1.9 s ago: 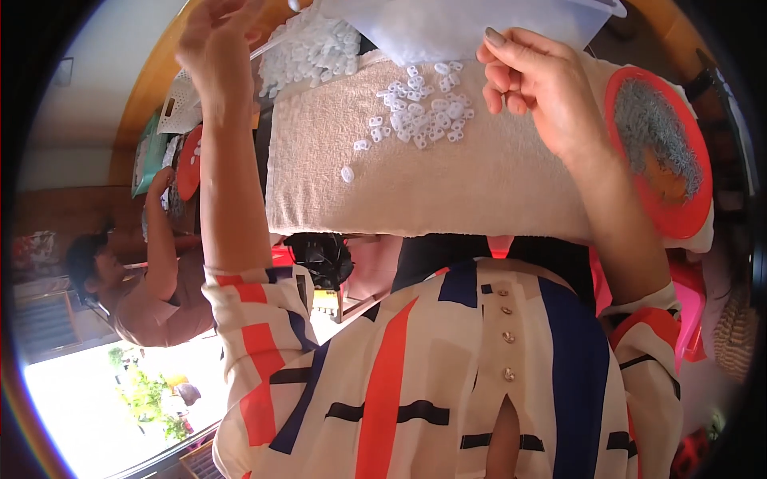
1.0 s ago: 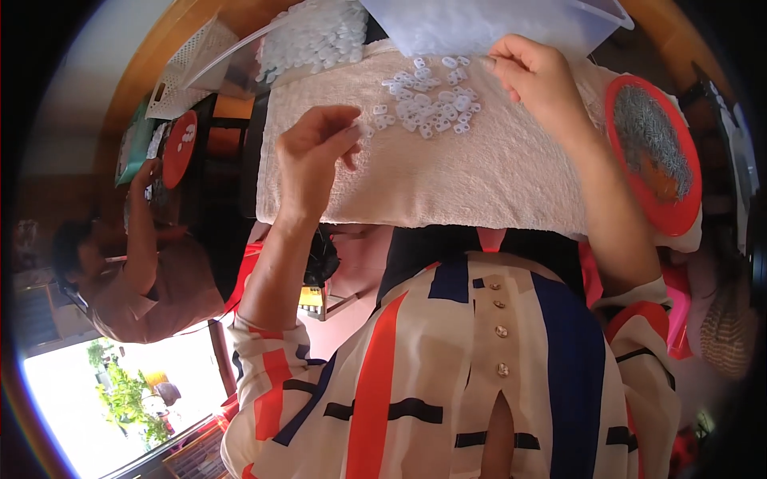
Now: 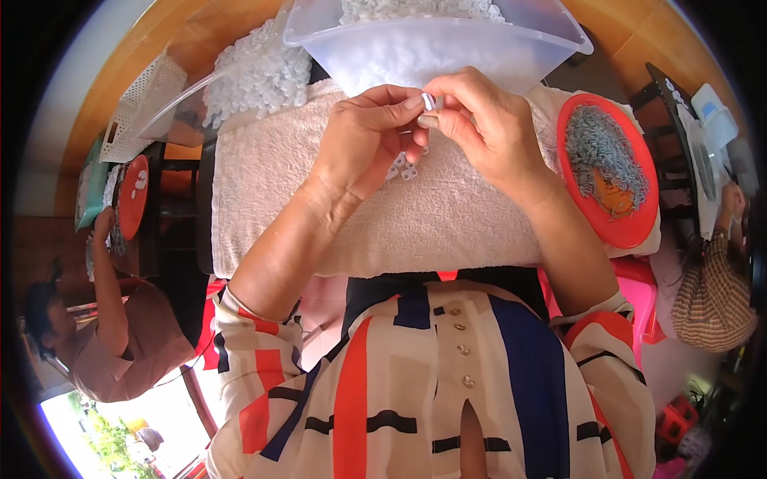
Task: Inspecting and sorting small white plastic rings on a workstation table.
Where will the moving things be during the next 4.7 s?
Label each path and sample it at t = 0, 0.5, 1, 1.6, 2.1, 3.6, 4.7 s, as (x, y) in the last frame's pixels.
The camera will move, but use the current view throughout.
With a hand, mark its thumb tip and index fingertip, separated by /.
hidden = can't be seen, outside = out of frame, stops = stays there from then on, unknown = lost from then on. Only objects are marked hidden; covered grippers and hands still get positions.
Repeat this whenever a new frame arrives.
small white plastic ring piece: (428, 102) (422, 107) (413, 114) (421, 122) (422, 130) hidden (463, 93)
left hand: (416, 97)/(427, 98) (416, 96)/(429, 103) (411, 99)/(424, 99) (419, 106)/(432, 107) (425, 117)/(433, 110) (380, 97)/(381, 103) (442, 98)/(441, 108)
right hand: (443, 110)/(436, 90) (501, 84)/(500, 78) (518, 136)/(516, 129) (495, 113)/(493, 105) (468, 100)/(468, 99) (460, 96)/(454, 90) (458, 92)/(455, 85)

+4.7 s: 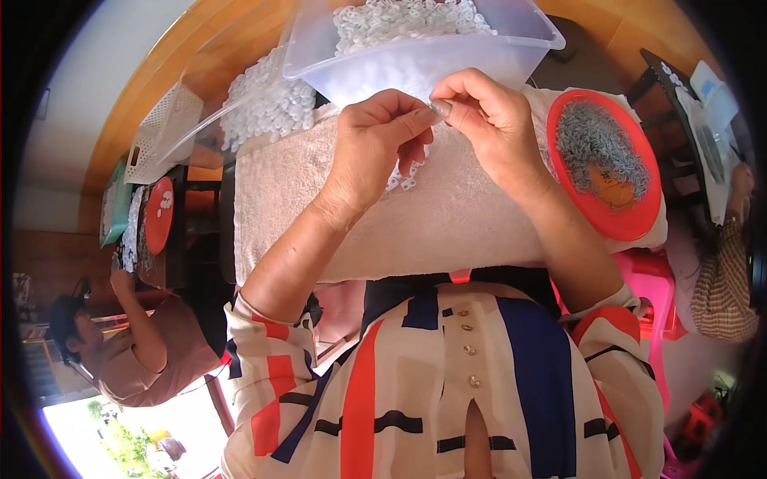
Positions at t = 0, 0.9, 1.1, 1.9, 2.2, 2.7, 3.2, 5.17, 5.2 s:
small white plastic ring piece: (436, 108) (424, 107) (422, 106) (424, 107) (424, 111) (419, 111) hidden (424, 120) (424, 121)
left hand: (430, 113)/(431, 121) (413, 105)/(423, 106) (412, 104)/(421, 106) (417, 107)/(422, 108) (420, 111)/(421, 112) (415, 112)/(418, 114) unknown
right hand: (443, 105)/(440, 99) (438, 107)/(437, 104) (436, 109)/(438, 107) (443, 105)/(445, 100) (446, 110)/(445, 105) (438, 110)/(438, 104) (444, 109)/(440, 102) (436, 116)/(437, 118) (436, 116)/(437, 119)

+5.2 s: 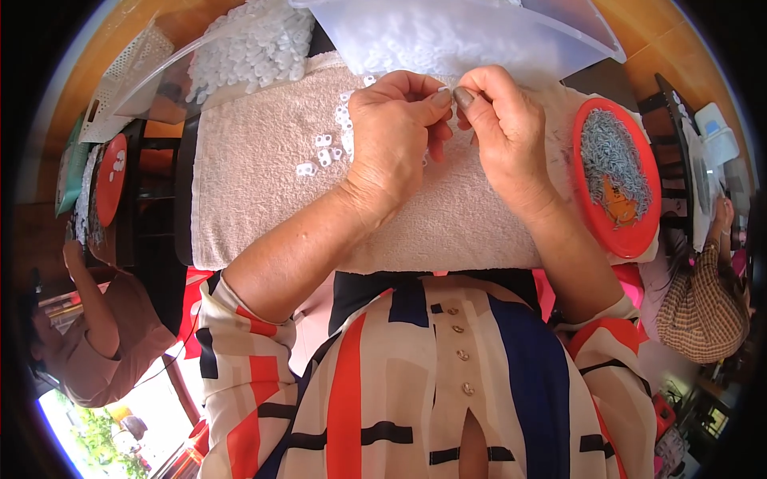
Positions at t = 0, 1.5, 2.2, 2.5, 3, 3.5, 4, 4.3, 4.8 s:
small white plastic ring piece: (447, 92) (443, 83) (446, 87) (447, 89) (438, 65) (419, 53) (447, 74) (449, 73) (450, 81)
small white plastic ring piece: hidden hidden hidden hidden hidden (439, 123) (473, 80) stops
left hand: (447, 92)/(446, 94) (441, 86)/(442, 87) (447, 85)/(445, 91) (447, 88)/(447, 95) (437, 67)/(436, 74) (417, 57)/(417, 63) (446, 75)/(443, 83) (447, 76)/(447, 81) (447, 85)/(446, 88)
right hand: (465, 90)/(464, 93) (468, 89)/(469, 83) (465, 88)/(468, 93) (472, 94)/(470, 90) (468, 73)/(466, 75) (454, 119)/(449, 111) (477, 82)/(471, 83) (480, 77)/(473, 78) (480, 82)/(474, 84)

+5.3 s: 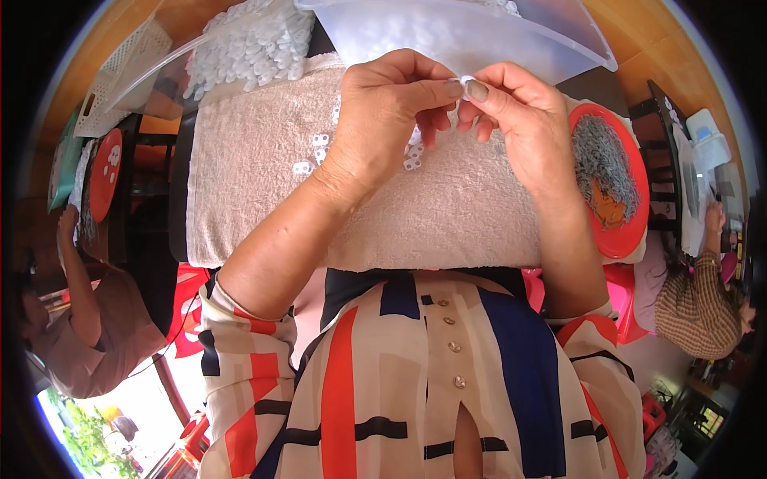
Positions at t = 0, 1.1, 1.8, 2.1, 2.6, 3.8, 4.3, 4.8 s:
small white plastic ring piece: (463, 83) (465, 92) (460, 86) (465, 76) (463, 75) (477, 88) (472, 96) (466, 92)
left hand: (453, 83)/(453, 88) (471, 90)/(475, 83) (464, 84)/(469, 78) (453, 71)/(456, 78) (446, 71)/(449, 81) (483, 98)/(487, 77) (483, 111)/(485, 91) (478, 100)/(479, 89)
right hand: (476, 84)/(465, 91) (484, 82)/(471, 111) (480, 78)/(461, 101) (480, 71)/(468, 89) (490, 77)/(479, 69) (499, 81)/(476, 95) (489, 91)/(466, 106) (487, 92)/(458, 103)

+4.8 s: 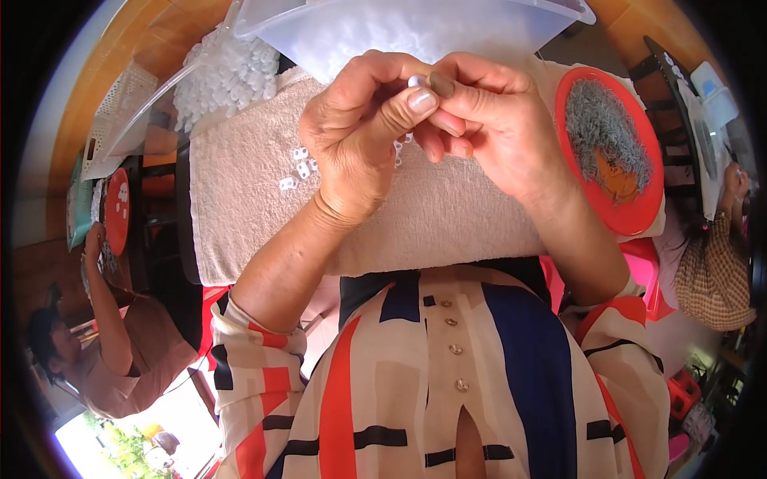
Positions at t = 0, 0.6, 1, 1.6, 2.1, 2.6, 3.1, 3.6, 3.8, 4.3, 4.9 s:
small white plastic ring piece: (418, 83) (444, 64) (430, 73) (422, 93) (430, 82) (424, 84) (428, 85) (424, 88) (422, 90) (422, 81) hidden
small white plastic ring piece: (418, 83) (444, 64) (430, 73) (422, 93) (430, 82) (424, 84) (428, 85) (424, 88) (422, 90) (422, 81) hidden
left hand: (429, 88)/(431, 76) (427, 85)/(425, 67) (431, 87)/(427, 73) (440, 105)/(424, 83) (446, 104)/(436, 70) (437, 102)/(427, 75) (442, 102)/(428, 76) (442, 103)/(429, 72) (437, 99)/(425, 74) (427, 95)/(418, 75) (263, 38)/(254, 31)
right hand: (441, 77)/(416, 95) (465, 49)/(448, 72) (451, 54)/(438, 77) (438, 75)/(425, 96) (450, 67)/(438, 85) (444, 68)/(433, 89) (445, 68)/(435, 90) (443, 70)/(431, 90) (442, 72)/(430, 91) (441, 64)/(428, 91) (511, 16)/(489, 37)

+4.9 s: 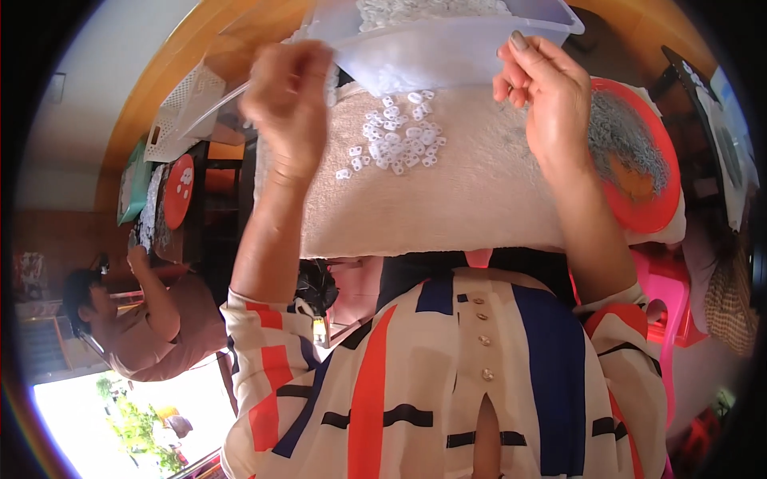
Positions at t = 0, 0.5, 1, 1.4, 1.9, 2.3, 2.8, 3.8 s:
small white plastic ring piece: hidden hidden hidden hidden (353, 153) (358, 153) (378, 127) (456, 92)
left hand: (332, 55)/(325, 49) (495, 115)/(498, 110) (483, 93)/(483, 97) (449, 76)/(463, 82) (449, 86)/(457, 93) (358, 149)/(353, 143) (379, 130)/(381, 130) (454, 94)/(465, 97)
right hand: (516, 38)/(503, 57) (544, 29)/(532, 43) (518, 41)/(511, 52) (468, 85)/(466, 76) (477, 89)/(473, 82) (468, 94)/(469, 89) (454, 110)/(457, 104) (466, 92)/(465, 88)

